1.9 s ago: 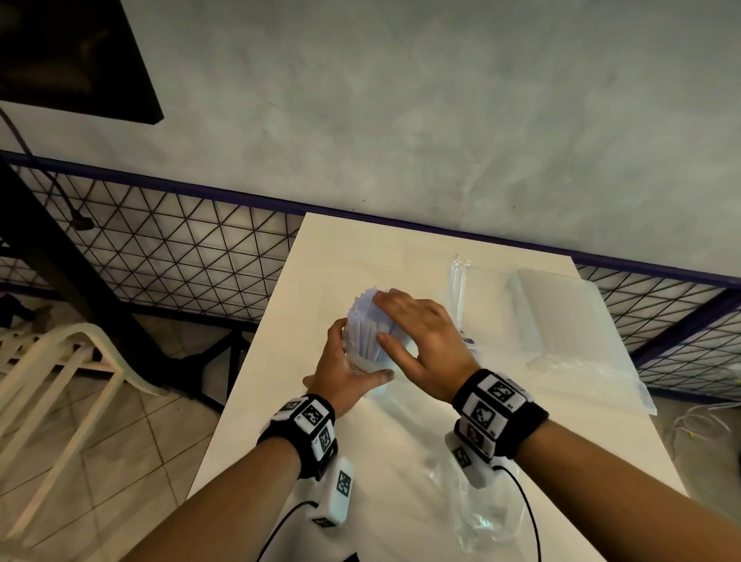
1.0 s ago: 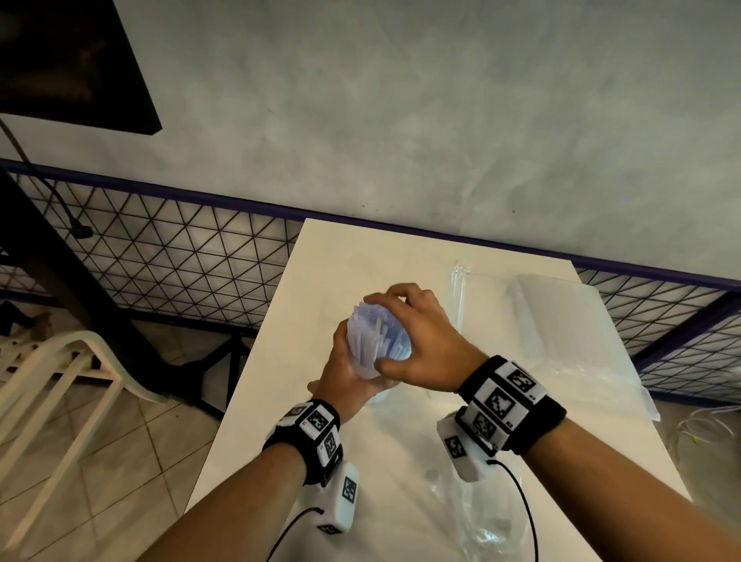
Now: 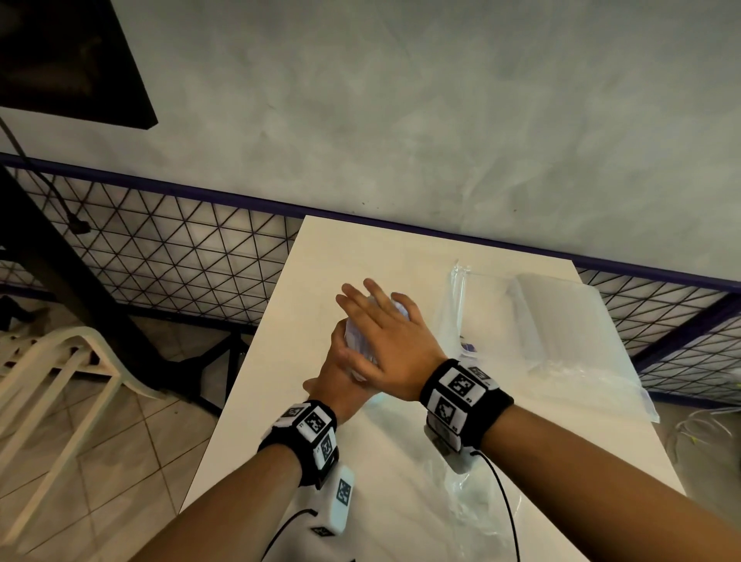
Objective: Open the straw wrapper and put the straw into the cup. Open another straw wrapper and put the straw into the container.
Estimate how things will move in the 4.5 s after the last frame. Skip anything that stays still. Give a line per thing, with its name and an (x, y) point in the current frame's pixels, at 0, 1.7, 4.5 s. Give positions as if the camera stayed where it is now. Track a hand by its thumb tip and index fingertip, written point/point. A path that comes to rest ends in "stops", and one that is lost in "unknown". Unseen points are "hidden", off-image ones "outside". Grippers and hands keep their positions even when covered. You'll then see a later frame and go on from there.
empty crumpled clear plastic wrapper: (472, 501) hidden (593, 460)

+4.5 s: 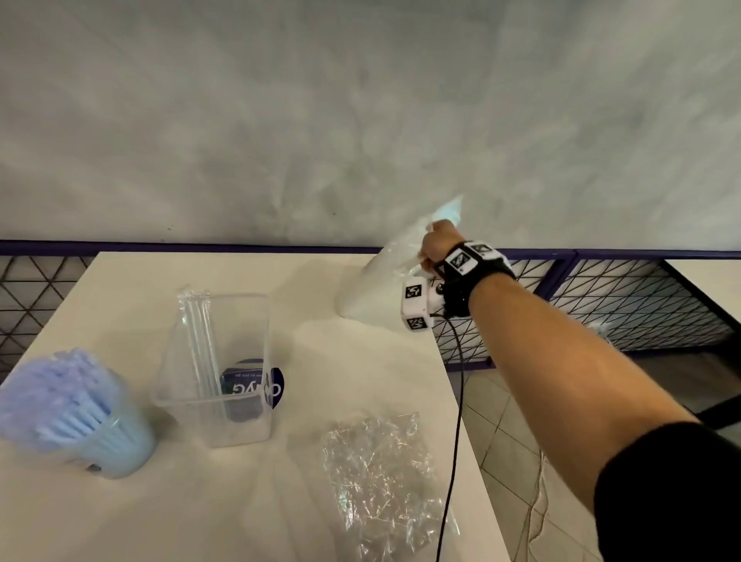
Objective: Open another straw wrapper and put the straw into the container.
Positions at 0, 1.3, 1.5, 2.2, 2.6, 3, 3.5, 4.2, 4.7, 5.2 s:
plastic bag of clear wrapped straws: hidden hidden hidden (79, 536) (115, 541) (86, 527) (24, 534) (98, 518) (117, 535) (113, 536)

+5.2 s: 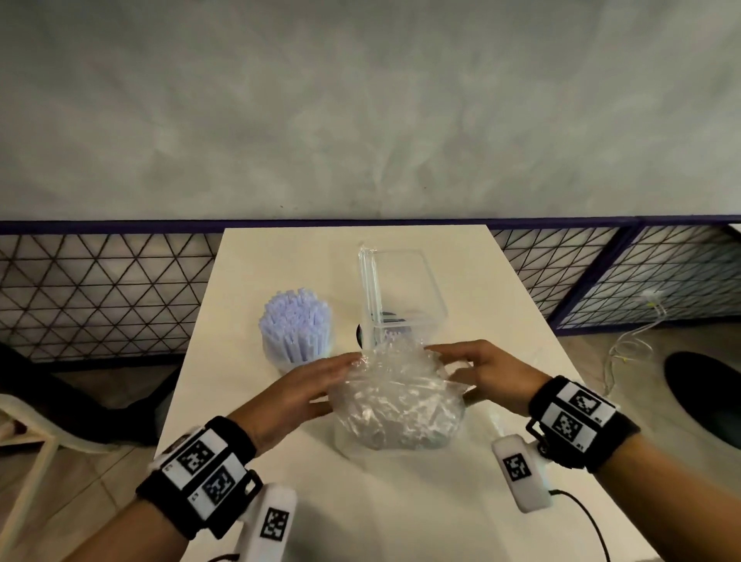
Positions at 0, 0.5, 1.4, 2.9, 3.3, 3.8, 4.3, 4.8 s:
plastic bag of clear wrapped straws: (396, 403) (400, 383) (397, 371) (405, 379) (404, 388) (404, 401) (397, 386) (385, 391)
left hand: (357, 379)/(366, 357) (380, 408)/(341, 380) (376, 401)/(348, 413) (397, 436)/(362, 372) (400, 438)/(370, 350) (397, 440)/(380, 367) (402, 447)/(371, 371) (379, 469)/(346, 367)
right hand: (448, 379)/(418, 356) (447, 410)/(455, 375) (430, 391)/(445, 407) (456, 394)/(435, 348) (463, 391)/(423, 329) (443, 415)/(416, 368) (420, 448)/(414, 360) (413, 441)/(398, 397)

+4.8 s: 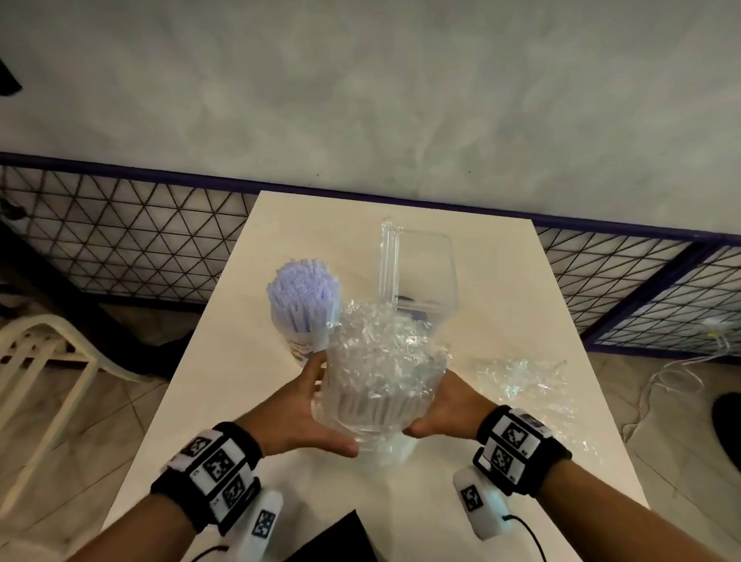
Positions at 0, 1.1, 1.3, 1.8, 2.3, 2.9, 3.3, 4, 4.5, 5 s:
plastic bag of clear wrapped straws: (382, 377) (341, 370) stops
bunch of clear wrapped straws: hidden hidden (391, 368) (398, 362) (401, 344) (394, 339) (402, 315) (417, 258) (402, 281) (398, 283)
left hand: (360, 453)/(346, 346) (348, 421)/(317, 365) (347, 418)/(318, 360) (347, 419)/(320, 357) (346, 420)/(321, 360) (345, 418)/(318, 353) (346, 417)/(316, 350) (346, 417)/(316, 353) (345, 417)/(316, 357) (344, 419)/(317, 359)
right hand: (403, 431)/(397, 385) (373, 401)/(381, 369) (377, 389)/(386, 379) (385, 362)/(385, 342) (385, 334)/(392, 327) (375, 347)/(366, 318) (384, 306)/(375, 295) (397, 214)/(419, 208) (419, 233)/(421, 216) (387, 258)/(385, 245)

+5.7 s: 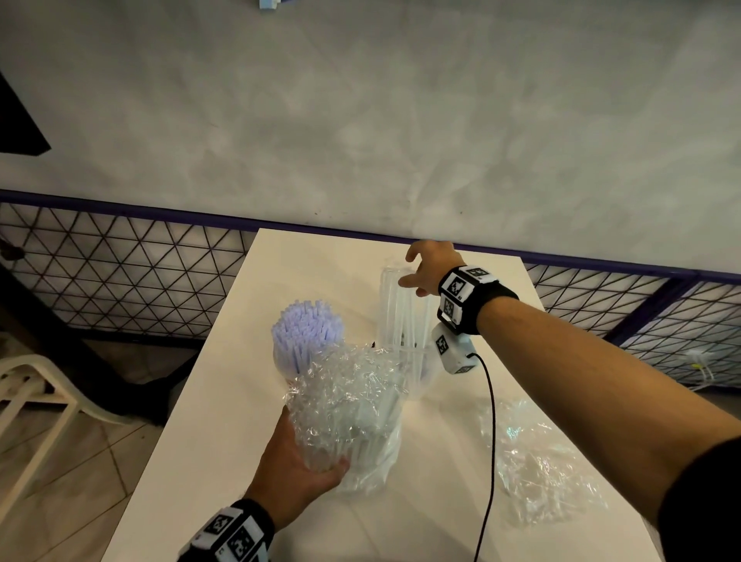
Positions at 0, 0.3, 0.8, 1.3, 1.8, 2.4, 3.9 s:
bunch of clear wrapped straws: hidden hidden hidden (396, 393) (400, 392) (497, 219) (430, 331)
right hand: (401, 283)/(409, 264) (412, 275)/(397, 270) (380, 412)/(385, 369) (384, 396)/(388, 380) (381, 394)/(384, 377) (478, 176)/(484, 167) (412, 281)/(392, 255)

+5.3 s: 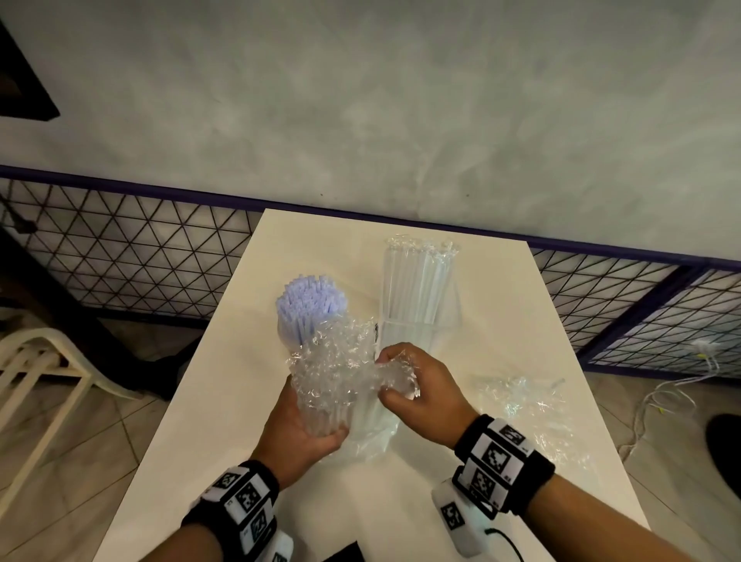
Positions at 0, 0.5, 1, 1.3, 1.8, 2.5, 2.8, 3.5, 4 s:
bunch of clear wrapped straws: (388, 392) (390, 387) (398, 371) (395, 370) (399, 358) (398, 347) (395, 356) (482, 184) (427, 307)
right hand: (378, 392)/(378, 363) (375, 390)/(378, 369) (378, 357)/(396, 349) (377, 363)/(376, 338) (381, 343)/(381, 323) (386, 304)/(380, 314) (375, 330)/(378, 318) (488, 118)/(493, 119) (392, 241)/(430, 201)

